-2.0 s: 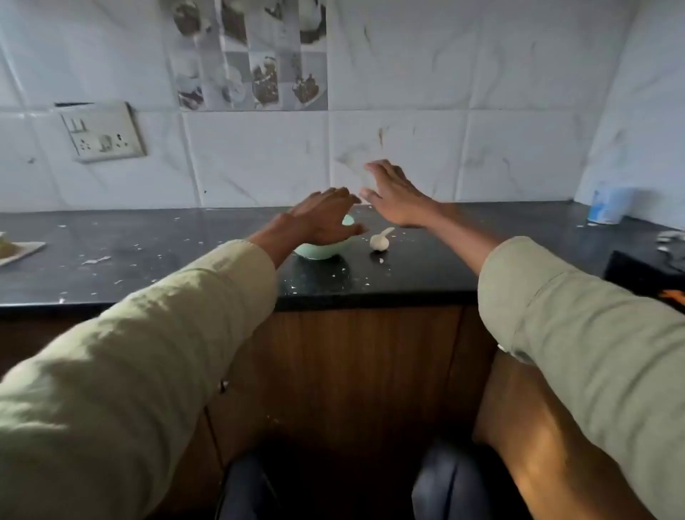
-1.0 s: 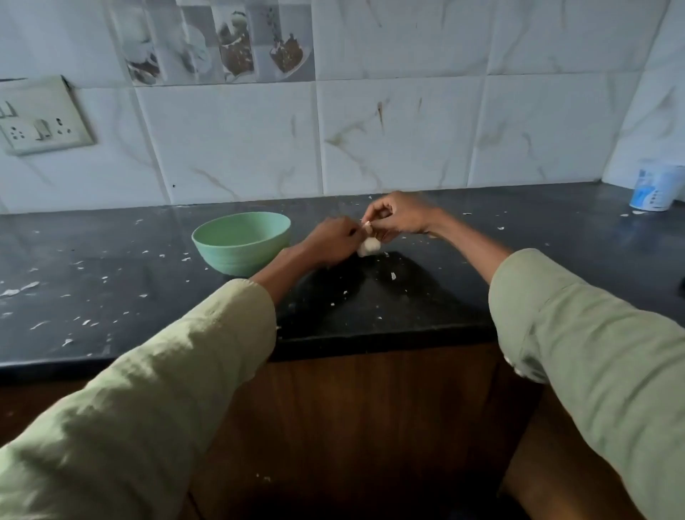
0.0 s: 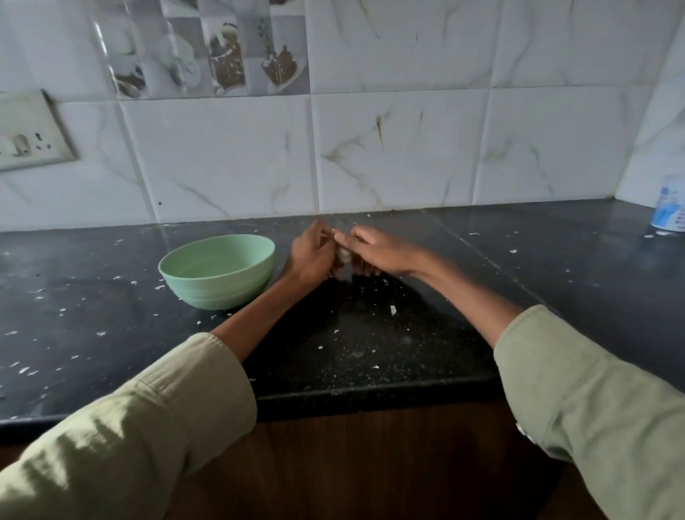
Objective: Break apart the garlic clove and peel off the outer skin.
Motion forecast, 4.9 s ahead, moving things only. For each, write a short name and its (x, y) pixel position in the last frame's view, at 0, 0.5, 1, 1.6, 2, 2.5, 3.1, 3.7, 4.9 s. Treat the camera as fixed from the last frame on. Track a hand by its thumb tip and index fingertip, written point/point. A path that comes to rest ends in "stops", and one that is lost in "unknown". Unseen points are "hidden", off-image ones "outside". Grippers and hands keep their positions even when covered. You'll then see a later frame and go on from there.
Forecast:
white garlic bulb: (344, 254) (337, 241) (330, 227) (342, 235) (343, 232) (344, 230) (348, 228) (348, 245) hidden
left hand: (334, 235)/(333, 243) (322, 218)/(332, 245) (324, 216)/(329, 236) (329, 214)/(332, 234) (330, 218)/(337, 235) (325, 219)/(342, 252) (330, 221)/(343, 249) (345, 223)/(340, 241) (350, 220)/(355, 240)
right hand: (334, 234)/(349, 254) (332, 223)/(341, 261) (337, 222)/(350, 264) (352, 229)/(355, 255) (337, 215)/(338, 260) (340, 226)/(346, 263) (341, 225)/(343, 255) (366, 270)/(364, 264) (354, 208)/(340, 240)

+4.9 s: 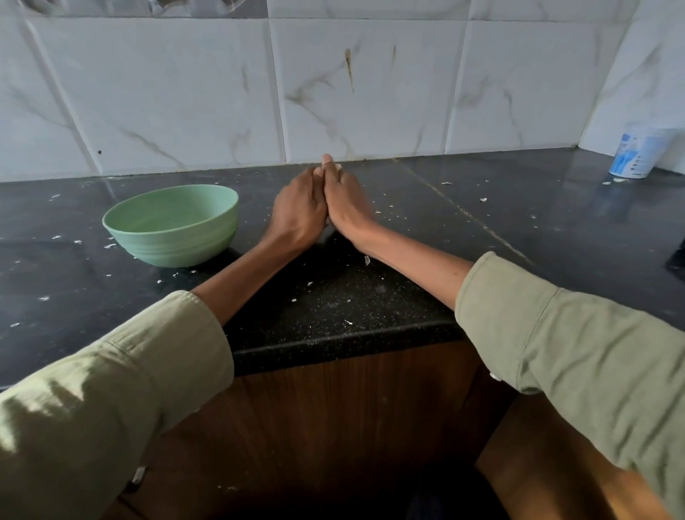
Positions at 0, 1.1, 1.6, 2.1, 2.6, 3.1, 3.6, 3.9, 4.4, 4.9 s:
white garlic bulb: hidden (322, 183) (323, 179) (316, 175) (317, 180) (322, 181) (325, 179) (334, 178) (340, 174) (327, 179)
left hand: (320, 167)/(326, 189) (314, 176)/(323, 198) (310, 195)/(325, 191) (316, 174)/(327, 193) (305, 169)/(327, 175) (307, 171)/(331, 175) (314, 169)/(313, 175) (322, 177)/(325, 181) (345, 199)/(335, 181) (322, 182)/(326, 185)
right hand: (324, 153)/(310, 189) (329, 160)/(321, 199) (340, 157)/(330, 194) (317, 149)/(299, 181) (326, 156)/(312, 194) (334, 160)/(319, 196) (327, 142)/(328, 177) (342, 148)/(324, 180) (350, 140)/(329, 172) (341, 147)/(326, 186)

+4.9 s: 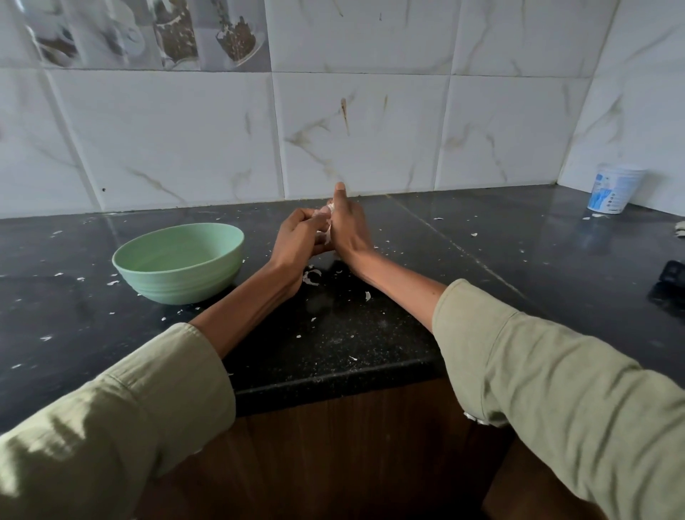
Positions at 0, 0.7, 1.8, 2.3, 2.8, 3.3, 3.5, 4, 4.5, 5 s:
white garlic bulb: (327, 218) (334, 209) (332, 215) (322, 209) (311, 216) (308, 219) (300, 217) (316, 213) stops
left hand: (323, 220)/(326, 223) (332, 219)/(327, 221) (333, 226)/(335, 224) (315, 225)/(324, 224) (306, 231)/(313, 232) (304, 234)/(308, 233) (301, 228)/(305, 228) (313, 214)/(312, 219) (306, 224)/(309, 225) (310, 219)/(310, 223)
right hand: (340, 188)/(327, 224) (345, 185)/(325, 223) (350, 180)/(332, 225) (337, 180)/(327, 219) (323, 186)/(322, 220) (321, 188)/(321, 222) (309, 193)/(311, 210) (331, 189)/(324, 226) (329, 190)/(324, 230) (327, 191)/(317, 227)

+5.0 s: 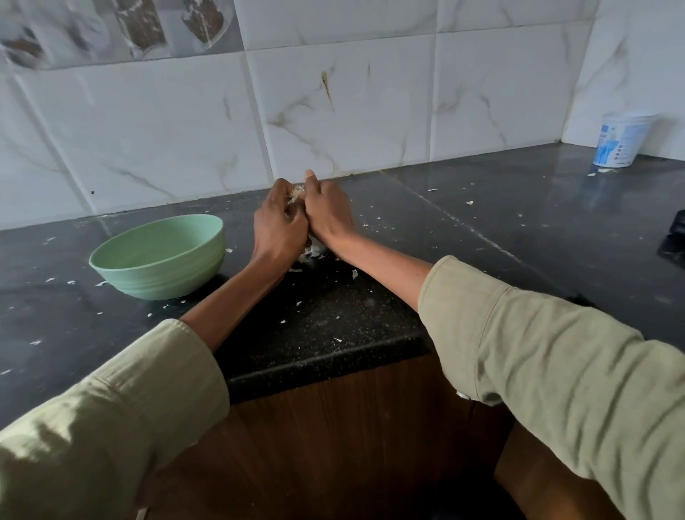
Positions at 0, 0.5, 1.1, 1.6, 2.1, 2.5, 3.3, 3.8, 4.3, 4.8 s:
white garlic bulb: (296, 197) (298, 204) (307, 218) (302, 218) (301, 222) (299, 224) (303, 205) (307, 209) (306, 211) (313, 215)
left hand: (293, 202)/(293, 205) (297, 203)/(299, 206) (284, 208)/(287, 213) (290, 197)/(290, 204) (294, 198)/(296, 204) (288, 203)/(288, 213) (300, 205)/(301, 209) (328, 216)/(306, 210) (311, 216)/(309, 225) (310, 229)/(317, 195)
right hand: (308, 170)/(302, 209) (299, 173)/(297, 213) (302, 197)/(312, 211) (311, 207)/(327, 223) (309, 216)/(311, 215) (323, 216)/(329, 218) (306, 205)/(317, 208) (313, 193)/(322, 194) (301, 197)/(322, 213) (321, 217)/(324, 217)

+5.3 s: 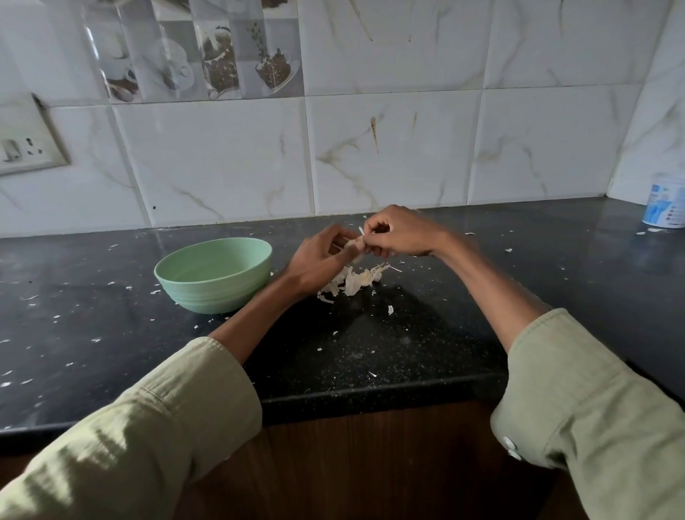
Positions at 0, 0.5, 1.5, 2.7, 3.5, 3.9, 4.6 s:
white garlic bulb: (355, 244) (348, 240) (341, 235) (350, 245) (337, 244) (336, 242) (339, 236)
left hand: (361, 242)/(357, 241) (340, 221)/(346, 242) (326, 223)/(343, 217) (342, 235)/(346, 250) (321, 232)/(339, 243) (333, 235)/(331, 235) (332, 220)/(334, 235)
right hand: (361, 243)/(368, 250) (346, 216)/(355, 256) (345, 220)/(347, 242) (348, 221)/(356, 251) (343, 225)/(363, 250) (333, 223)/(352, 263) (341, 222)/(355, 254)

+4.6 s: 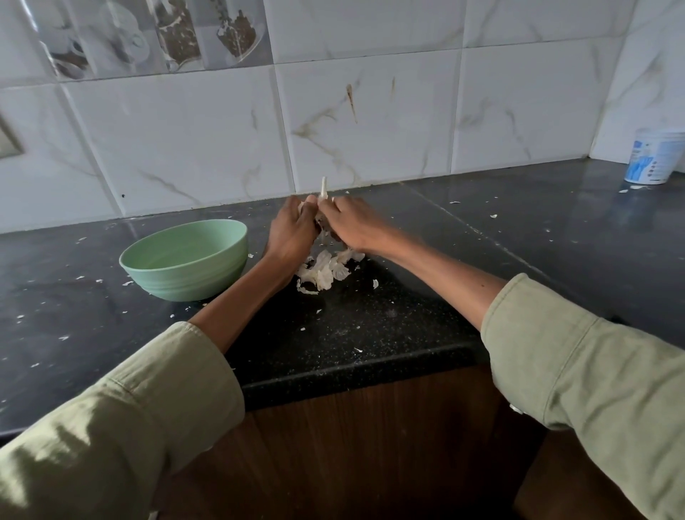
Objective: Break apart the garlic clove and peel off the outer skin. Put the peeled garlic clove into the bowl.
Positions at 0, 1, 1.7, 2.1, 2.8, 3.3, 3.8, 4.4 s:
white garlic bulb: (319, 211) (314, 214) (324, 216) (310, 214) (321, 225) (320, 231) (318, 210) (322, 224)
left hand: (310, 195)/(314, 212) (301, 198)/(308, 208) (317, 199)/(324, 211) (296, 205)/(310, 215) (302, 223)/(322, 223) (310, 221)/(324, 225) (317, 211)/(317, 208) (321, 216)/(319, 221)
right hand: (319, 196)/(336, 229) (315, 237)/(336, 237) (317, 196)/(313, 210) (308, 194)/(322, 211) (336, 212)/(342, 226) (340, 225)/(345, 236) (320, 206)/(334, 232) (329, 219)/(335, 234)

